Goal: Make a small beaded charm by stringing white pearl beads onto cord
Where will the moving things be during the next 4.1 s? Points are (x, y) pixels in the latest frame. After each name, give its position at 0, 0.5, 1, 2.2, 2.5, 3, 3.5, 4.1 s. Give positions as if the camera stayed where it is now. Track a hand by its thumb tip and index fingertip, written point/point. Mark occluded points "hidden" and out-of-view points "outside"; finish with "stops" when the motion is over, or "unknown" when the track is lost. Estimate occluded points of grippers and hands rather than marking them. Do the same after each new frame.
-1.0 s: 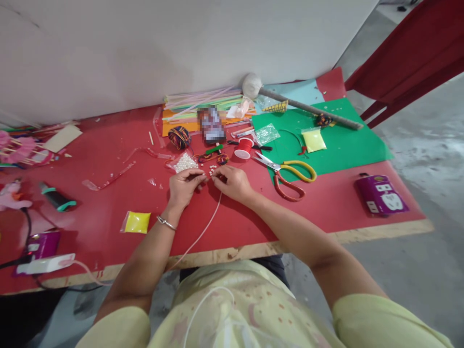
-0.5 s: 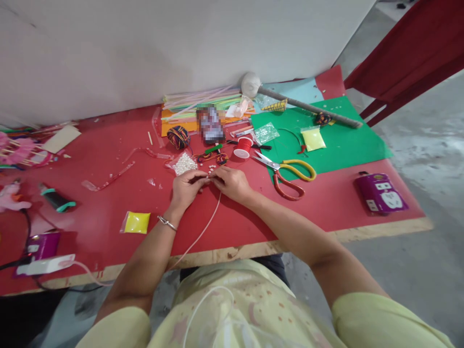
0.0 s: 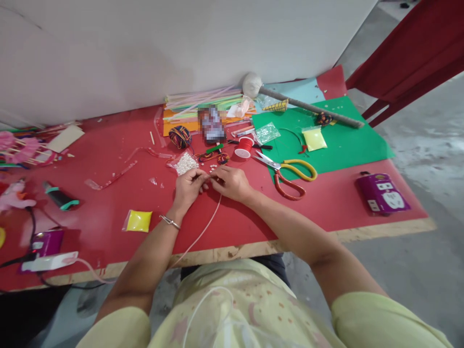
right hand: (213, 180)/(211, 179) (213, 177)/(210, 178) (218, 174)/(216, 176) (212, 169)/(213, 172) (211, 174)/(211, 176) (211, 177)/(211, 179) (210, 177)/(209, 170) (215, 179)/(210, 177)

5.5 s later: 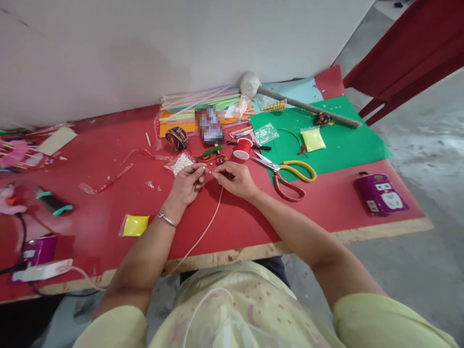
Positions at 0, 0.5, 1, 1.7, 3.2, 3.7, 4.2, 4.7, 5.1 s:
thin cord strung with white pearl beads: (211, 175) (211, 177) (213, 177) (214, 181) stops
left hand: (206, 171)/(204, 166) (207, 172)/(206, 167) (212, 174)/(210, 168) (208, 172)/(206, 176) (209, 172)/(206, 167) stops

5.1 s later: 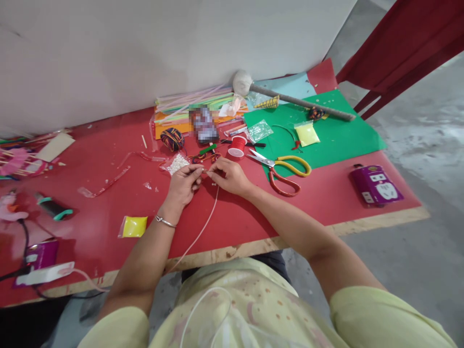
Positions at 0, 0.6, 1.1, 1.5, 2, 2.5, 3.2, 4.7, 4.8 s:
thin cord strung with white pearl beads: (212, 181) (213, 181) (207, 177) (213, 182) (213, 181) (213, 182) (213, 179) (202, 172) (203, 172)
left hand: (204, 171)/(202, 167) (207, 172)/(204, 167) (206, 173)/(206, 171) (208, 175)/(207, 175) (200, 170)/(201, 172) (199, 169)/(199, 166) (200, 168)/(200, 168) (200, 169)/(197, 161) (201, 169)/(197, 159)

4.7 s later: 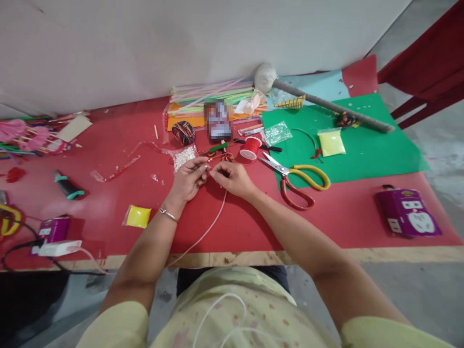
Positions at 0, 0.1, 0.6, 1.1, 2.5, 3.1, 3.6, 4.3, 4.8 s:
thin cord strung with white pearl beads: (210, 172) (210, 172) (210, 173) (217, 182) stops
left hand: (208, 169)/(206, 160) (209, 169)/(206, 158) (209, 171)/(207, 160) (205, 170)/(204, 172) (206, 169)/(204, 165) (205, 172)/(201, 168) stops

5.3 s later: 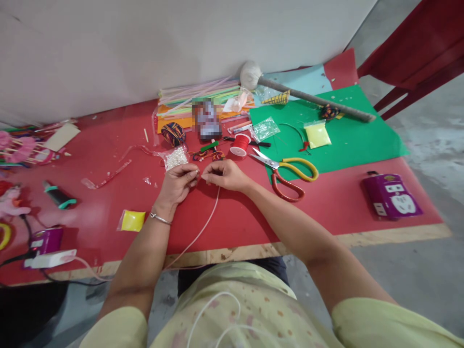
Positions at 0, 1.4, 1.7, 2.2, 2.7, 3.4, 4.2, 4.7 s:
thin cord strung with white pearl beads: (207, 181) (211, 182) (211, 181) (211, 178) (209, 174) (205, 171) (204, 173) (208, 176)
left hand: (199, 175)/(195, 169) (198, 167)/(199, 171) (201, 164)/(202, 161) (199, 162)/(200, 160) (199, 164)/(199, 161) (198, 162)/(197, 160) (197, 164)/(195, 162) (200, 166)/(196, 163)
right hand: (203, 177)/(204, 179) (205, 173)/(203, 176) (205, 171)/(205, 174) (203, 168)/(205, 172) (203, 165)/(204, 169) (203, 167)/(203, 171) (202, 168)/(205, 172) (204, 169)/(206, 174)

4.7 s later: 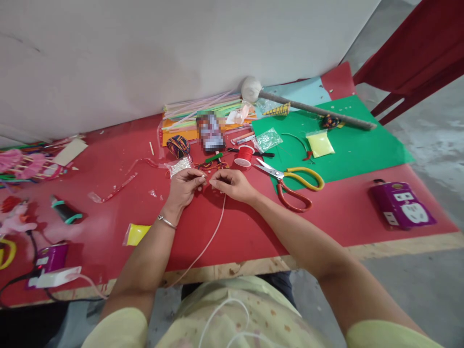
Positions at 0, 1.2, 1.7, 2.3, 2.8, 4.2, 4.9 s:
thin cord strung with white pearl beads: (214, 189) (219, 191) (220, 192) (210, 186) (195, 190) (185, 185) (195, 199)
left hand: (206, 179)/(202, 176) (209, 181)/(208, 178) (209, 184)/(208, 181) (196, 182)/(200, 177) (180, 189)/(181, 190) (170, 186)/(168, 187) (181, 186)/(180, 189)
right hand: (210, 182)/(212, 187) (213, 182)/(214, 186) (211, 182)/(212, 187) (212, 177)/(207, 176) (215, 188)/(215, 188) (229, 162)/(232, 166) (201, 199)/(205, 200)

